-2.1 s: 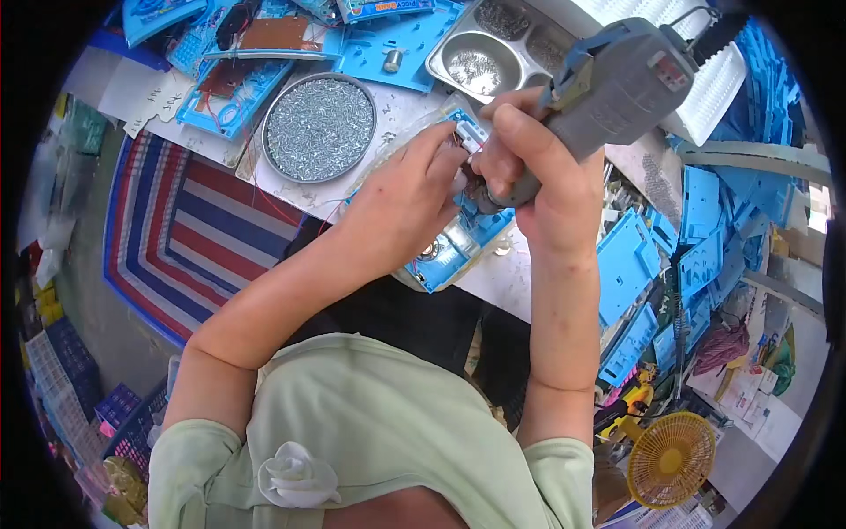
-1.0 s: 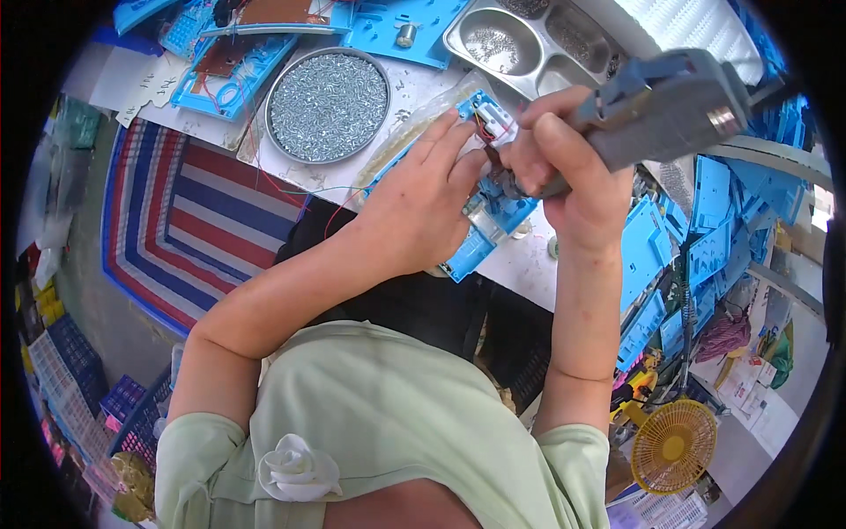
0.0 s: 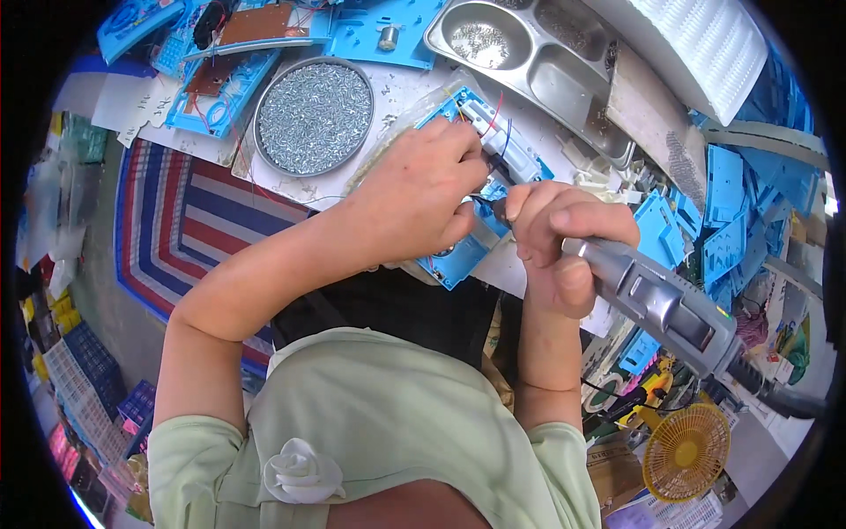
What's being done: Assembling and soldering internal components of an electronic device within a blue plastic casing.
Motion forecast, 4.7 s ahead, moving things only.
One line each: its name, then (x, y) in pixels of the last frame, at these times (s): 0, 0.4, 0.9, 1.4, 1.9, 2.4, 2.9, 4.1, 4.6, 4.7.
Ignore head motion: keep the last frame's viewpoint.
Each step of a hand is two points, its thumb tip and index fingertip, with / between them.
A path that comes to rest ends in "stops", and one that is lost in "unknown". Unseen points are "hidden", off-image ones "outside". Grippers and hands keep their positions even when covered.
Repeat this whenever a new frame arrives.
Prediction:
grey electric screwdriver: (641, 291) (654, 307) (654, 291) (665, 286) (711, 259) (762, 176) (751, 124) hidden (744, 102) (744, 102)
blue plastic casing with circuit board and wires: (463, 192) (464, 190) (464, 188) (464, 189) (458, 185) (424, 173) (450, 183) (468, 186) stops
small silver motor: (387, 38) (387, 38) (387, 38) (387, 38) (387, 38) (387, 38) (387, 38) (387, 38) (415, 73) (420, 79)
left hand: (460, 202)/(468, 185) (469, 193)/(472, 182) (479, 203)/(480, 193) (430, 245)/(461, 193) (408, 270)/(420, 257) (414, 275)/(415, 267) (391, 260)/(404, 251) (484, 211)/(487, 191) (459, 246)/(467, 233) (460, 248)/(469, 235)
right hand: (571, 287)/(561, 213) (601, 320)/(600, 241) (595, 280)/(591, 217) (614, 277)/(599, 210) (688, 270)/(663, 190) (739, 142)/(728, 121) (727, 100)/(734, 83) (513, 208)/(517, 195) (391, 43)/(407, 20) (394, 41)/(408, 17)

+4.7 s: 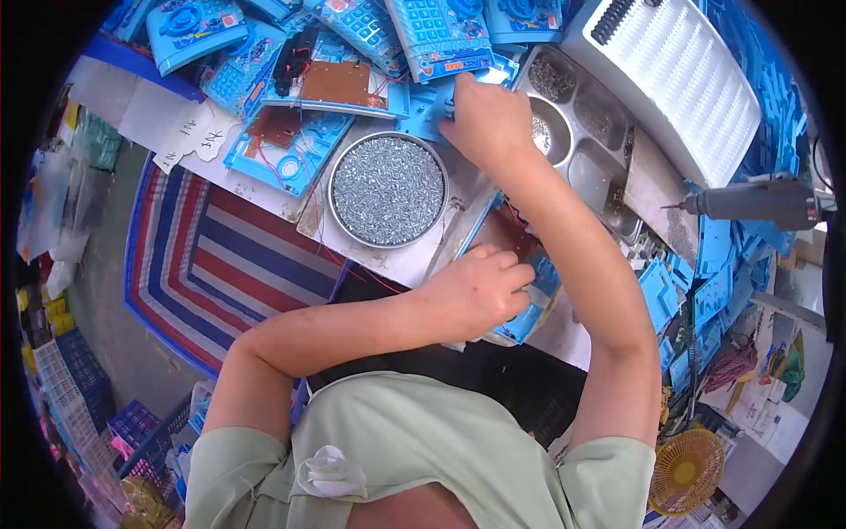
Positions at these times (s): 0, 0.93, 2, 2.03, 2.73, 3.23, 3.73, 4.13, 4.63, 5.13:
small silver motor: (498, 177) (565, 299) (553, 269) (553, 269) (556, 267) (554, 263) (554, 263) hidden hidden hidden
left hand: (504, 312)/(511, 301) (530, 295)/(524, 294) (494, 288)/(507, 278) (493, 288)/(508, 278) (492, 309)/(511, 297) (520, 300)/(547, 265) (519, 299)/(545, 270) (482, 232)/(491, 215) (490, 209)/(495, 191) (491, 265)/(500, 255)
right hand: (452, 118)/(466, 96) (547, 297)/(577, 290) (545, 277)/(559, 261) (546, 277)/(558, 261) (550, 266)/(563, 266) (554, 268)/(562, 274) (556, 268)/(565, 270) (550, 242)/(557, 226) (528, 269)/(533, 260) (534, 263)/(539, 254)

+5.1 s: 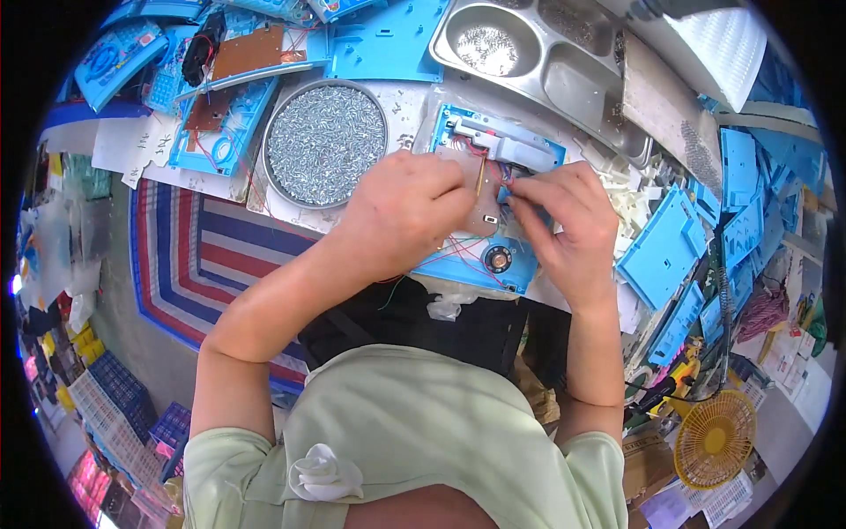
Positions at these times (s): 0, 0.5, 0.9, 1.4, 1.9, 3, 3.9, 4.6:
left hand: (460, 209)/(467, 195) (480, 177)/(488, 165) (492, 199)/(501, 187) (476, 210)/(490, 202) (499, 189)/(510, 180) (474, 193)/(491, 168) (500, 191)/(512, 182) (498, 195)/(515, 184)
right hand: (515, 201)/(516, 187) (516, 212)/(515, 198) (523, 210)/(530, 201) (531, 196)/(542, 191) (519, 205)/(534, 198) (503, 193)/(505, 172) (551, 183)/(549, 172) (526, 206)/(536, 193)

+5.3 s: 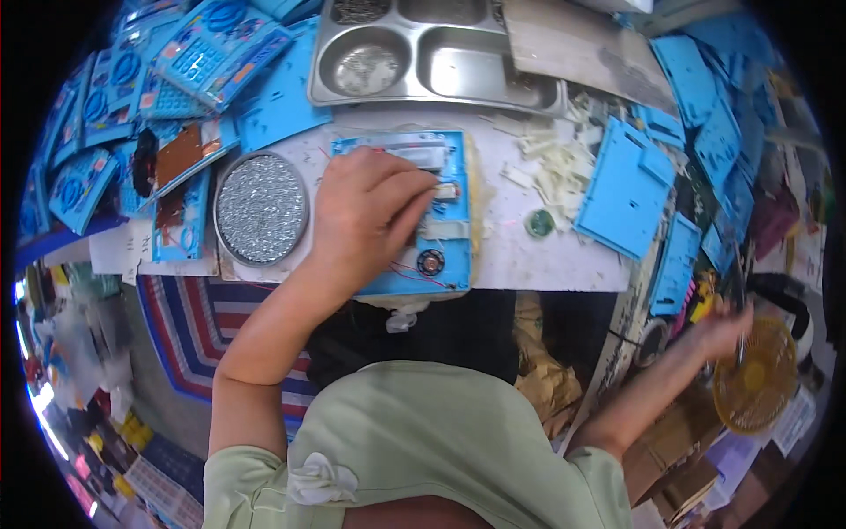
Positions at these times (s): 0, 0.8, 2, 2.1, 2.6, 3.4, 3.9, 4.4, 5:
black-handled soldering iron: (738, 307) (540, 270) (541, 267) (541, 266) (544, 256) (526, 260) (531, 261) (530, 258) (543, 233)
left hand: (420, 195)/(425, 184) (421, 214)/(427, 197) (421, 213)/(429, 198) (421, 214)/(429, 199) (424, 195)/(437, 186) (423, 197)/(433, 186) (423, 196)/(433, 188) (424, 198)/(434, 185) (385, 190)/(389, 177)
right hand: (750, 301)/(744, 297) (520, 279)/(545, 257) (523, 277)/(547, 256) (523, 276)/(547, 256) (521, 262)/(546, 241) (507, 265)/(528, 244) (514, 267)/(535, 251) (515, 262)/(534, 245) (526, 251)/(558, 221)

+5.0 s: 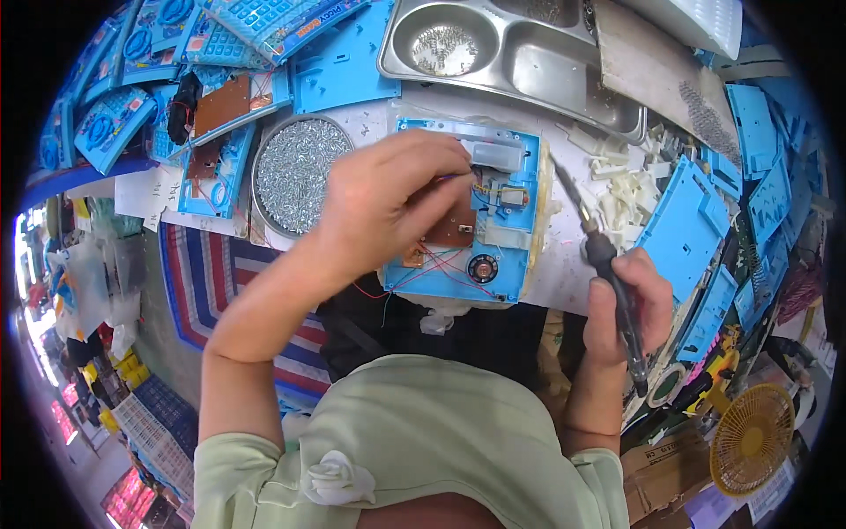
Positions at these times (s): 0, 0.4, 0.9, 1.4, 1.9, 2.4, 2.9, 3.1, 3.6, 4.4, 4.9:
black-handled soldering iron: (605, 264) (536, 148) (531, 146) (597, 227) (563, 263) (555, 259) (568, 261) (564, 256) (561, 250) (583, 268) (614, 271)
left hand: (454, 181)/(462, 169) (476, 190)/(476, 185) (467, 193)/(467, 190) (461, 188)/(455, 182) (463, 178)/(452, 171) (463, 181)/(454, 174) (464, 179)/(453, 174) (463, 178)/(452, 174) (468, 178)/(454, 173) (469, 179)/(456, 171) (486, 248)/(494, 235)
right hand: (584, 278)/(624, 256) (496, 191)/(536, 121) (495, 186)/(530, 124) (561, 248)/(612, 219) (540, 269)/(570, 255) (532, 263)/(552, 251) (548, 265)/(570, 251) (545, 258)/(563, 243) (540, 252)/(560, 236) (562, 275)/(592, 258) (592, 280)/(624, 262)

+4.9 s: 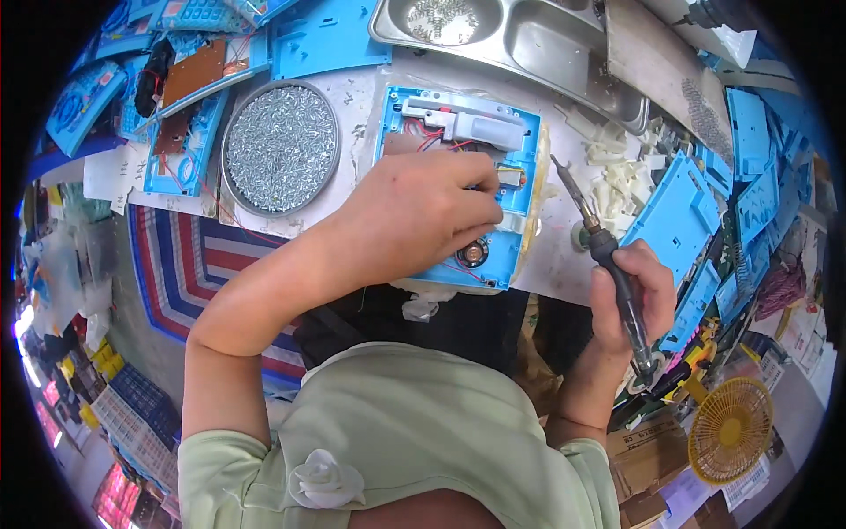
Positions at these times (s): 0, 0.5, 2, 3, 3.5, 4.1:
black-handled soldering iron: (609, 261) (615, 270) (564, 320) (592, 308) (594, 306) (568, 321)
left hand: (474, 230)/(485, 217) (469, 231)/(480, 218) (458, 235)/(474, 220) (451, 237)/(466, 229) (463, 232)/(481, 222) (460, 241)/(473, 230)
right hand: (585, 268)/(621, 252) (596, 283)/(632, 265) (545, 328)/(573, 307) (575, 320)/(604, 300) (574, 318)/(606, 297) (548, 331)/(577, 310)

